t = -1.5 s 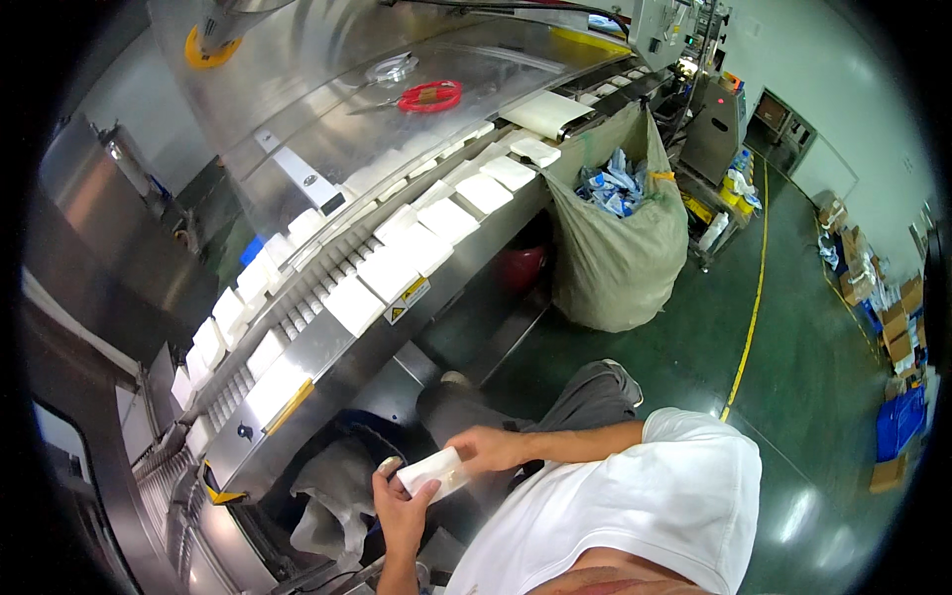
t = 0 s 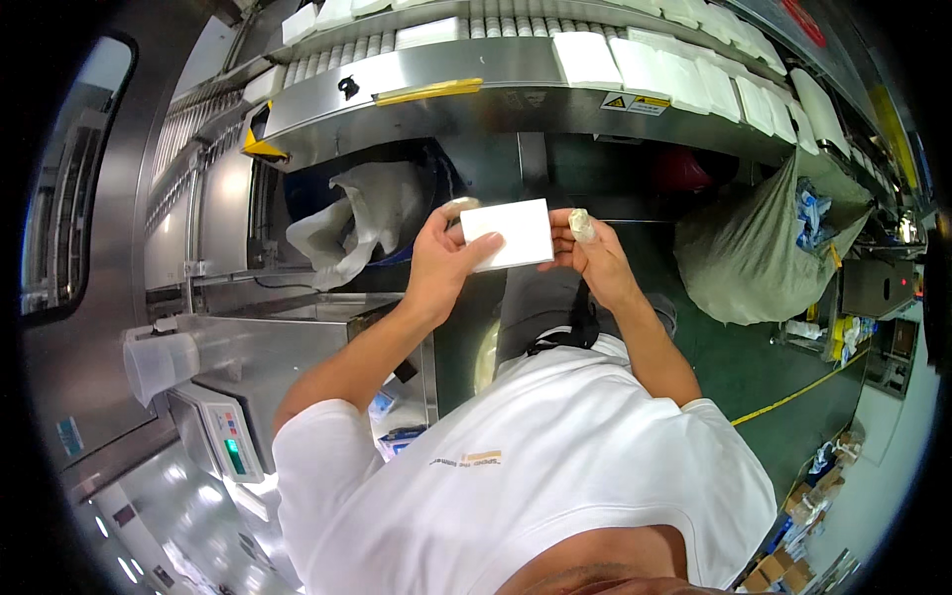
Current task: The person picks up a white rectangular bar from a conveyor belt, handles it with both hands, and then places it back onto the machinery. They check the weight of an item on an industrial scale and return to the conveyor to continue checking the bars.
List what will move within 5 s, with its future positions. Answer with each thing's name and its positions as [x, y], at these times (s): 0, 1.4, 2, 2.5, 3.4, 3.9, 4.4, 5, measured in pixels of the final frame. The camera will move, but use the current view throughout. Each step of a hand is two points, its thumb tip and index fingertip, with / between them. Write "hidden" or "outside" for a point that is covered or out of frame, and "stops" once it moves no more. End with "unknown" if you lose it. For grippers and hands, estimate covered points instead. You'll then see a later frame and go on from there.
white rectangular bar: [506, 235] [498, 242] [488, 243] [497, 245] [499, 253] [524, 88] [526, 58] [527, 54]
left hand: [497, 235]/[477, 206] [497, 252]/[477, 211] [495, 258]/[475, 214] [500, 257]/[477, 215] [495, 245]/[479, 213] [478, 220]/[474, 203] [490, 228]/[486, 209] [492, 228]/[491, 210]
right hand: [571, 221]/[543, 221] [543, 248]/[543, 227] [526, 256]/[524, 230] [532, 252]/[526, 228] [527, 258]/[522, 237] [550, 101]/[544, 88] [530, 76]/[529, 63] [488, 93]/[492, 35]

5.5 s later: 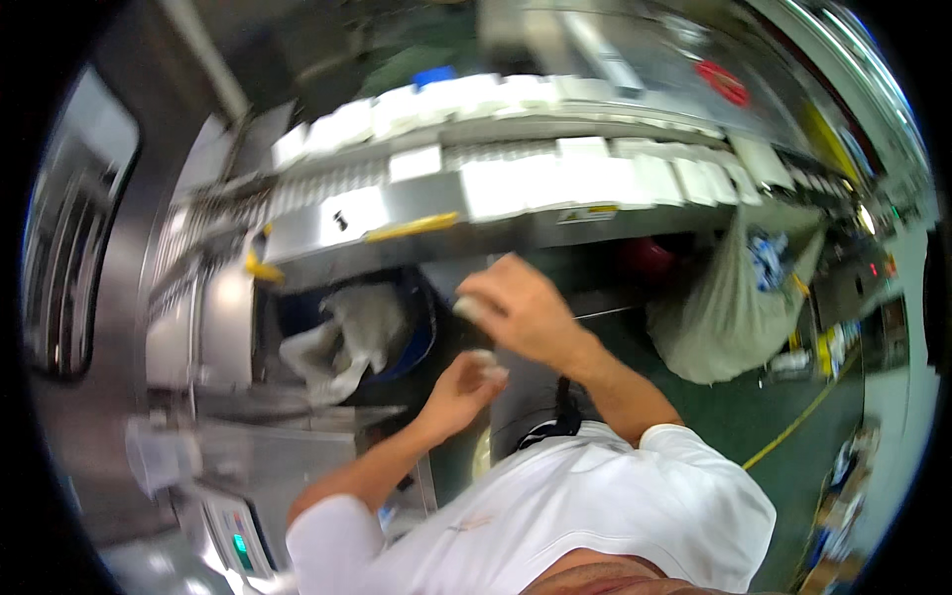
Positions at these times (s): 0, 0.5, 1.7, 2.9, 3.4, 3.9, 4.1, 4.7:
left hand: [497, 380]/[493, 364] [478, 438]/[491, 422] [493, 452]/[487, 439] [472, 458]/[467, 456] [463, 458]/[460, 460] [469, 457]/[476, 450] [468, 458]/[475, 452] [475, 457]/[480, 445]
right hand: [474, 306]/[471, 291] [486, 378]/[486, 360] [469, 358]/[482, 360] [471, 358]/[482, 360] [477, 362]/[487, 360] stops

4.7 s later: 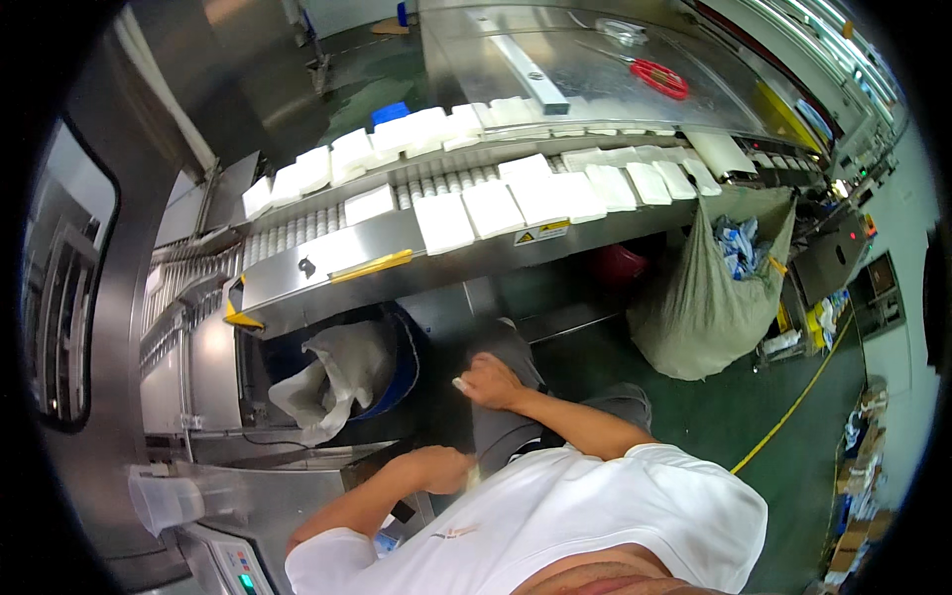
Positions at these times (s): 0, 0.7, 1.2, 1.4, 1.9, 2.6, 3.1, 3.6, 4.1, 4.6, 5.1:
black smartphone: [402, 512] [402, 512] [402, 512] [402, 512] [402, 512] [392, 501] [386, 494] [394, 502] [394, 517] stops
left hand: [462, 480]/[467, 469] [454, 482]/[461, 466] [458, 475]/[451, 469] [461, 441]/[455, 435] [444, 525]/[434, 528] [408, 492]/[392, 513] [401, 495]/[390, 509] [410, 492]/[401, 509] [409, 500]/[399, 525] [406, 496]/[394, 522] [405, 499]/[386, 524]

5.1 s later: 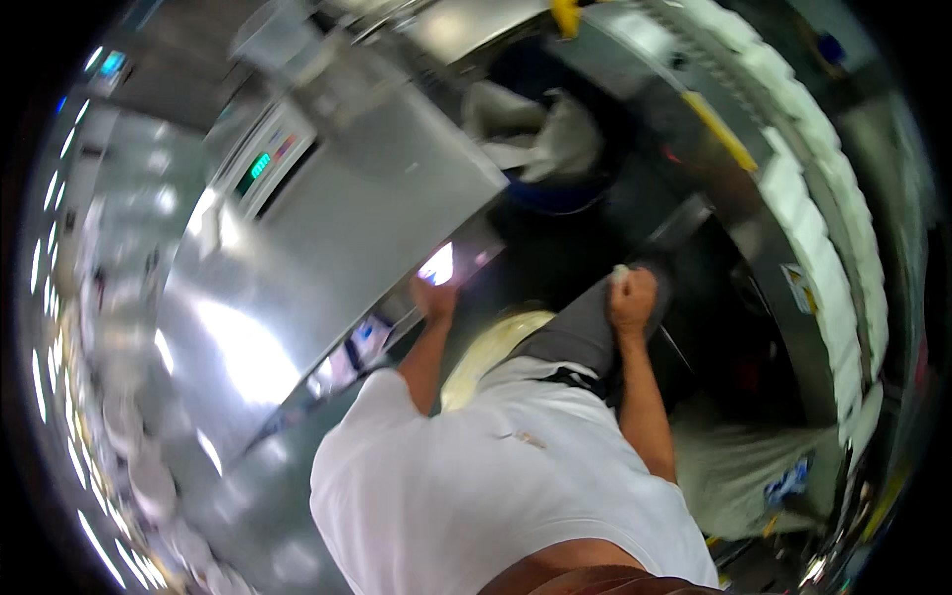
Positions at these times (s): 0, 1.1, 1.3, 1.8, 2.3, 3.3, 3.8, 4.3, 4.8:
left hand: [453, 269]/[415, 266] [488, 259]/[475, 251] [489, 285]/[481, 279] [592, 345]/[617, 327] [548, 330]/[567, 320] [546, 324]/[543, 321] [547, 332]/[537, 318] [538, 322]/[535, 311] [536, 320]/[530, 313]

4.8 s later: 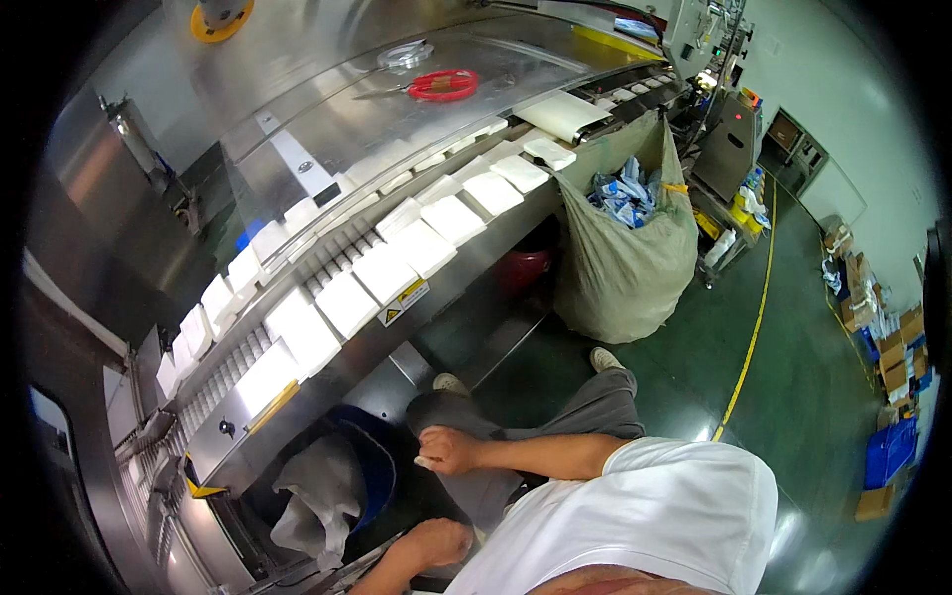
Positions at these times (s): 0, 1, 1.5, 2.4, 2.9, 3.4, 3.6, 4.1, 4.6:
white rectangular bar: [309, 339] [309, 339] [309, 339] [309, 339] [309, 339] [309, 339] [307, 341] [310, 349] [322, 360]
left hand: [464, 549]/[459, 550] [477, 543]/[459, 544] [474, 546]/[465, 542] [471, 545]/[458, 544] [474, 545]/[458, 543] [470, 539]/[463, 536] [477, 539]/[463, 535] [474, 537]/[459, 536] [449, 514]/[435, 519]
right hand: [422, 465]/[432, 461] [423, 461]/[432, 457] [424, 460]/[438, 456] [420, 464]/[433, 460] [416, 452]/[418, 453] [346, 338]/[340, 370] [324, 336]/[325, 368] [326, 354]/[329, 379] [331, 366]/[333, 379]

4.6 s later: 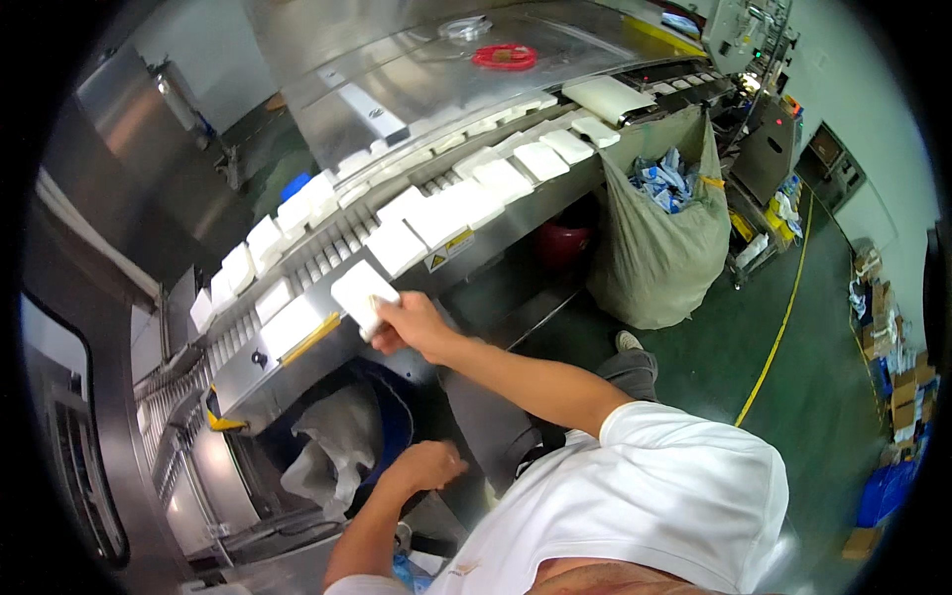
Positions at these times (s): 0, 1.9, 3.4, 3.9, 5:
white rectangular bar: [366, 297] [419, 381] [420, 384] [426, 371] [416, 322]
left hand: [465, 467]/[450, 472] [406, 383]/[405, 374] [416, 387]/[407, 377] [430, 378]/[415, 366] [432, 326]/[418, 317]
right hand: [372, 306]/[371, 320] [443, 366]/[434, 355] [441, 384]/[438, 367] [446, 364]/[441, 351] [450, 351]/[447, 340]

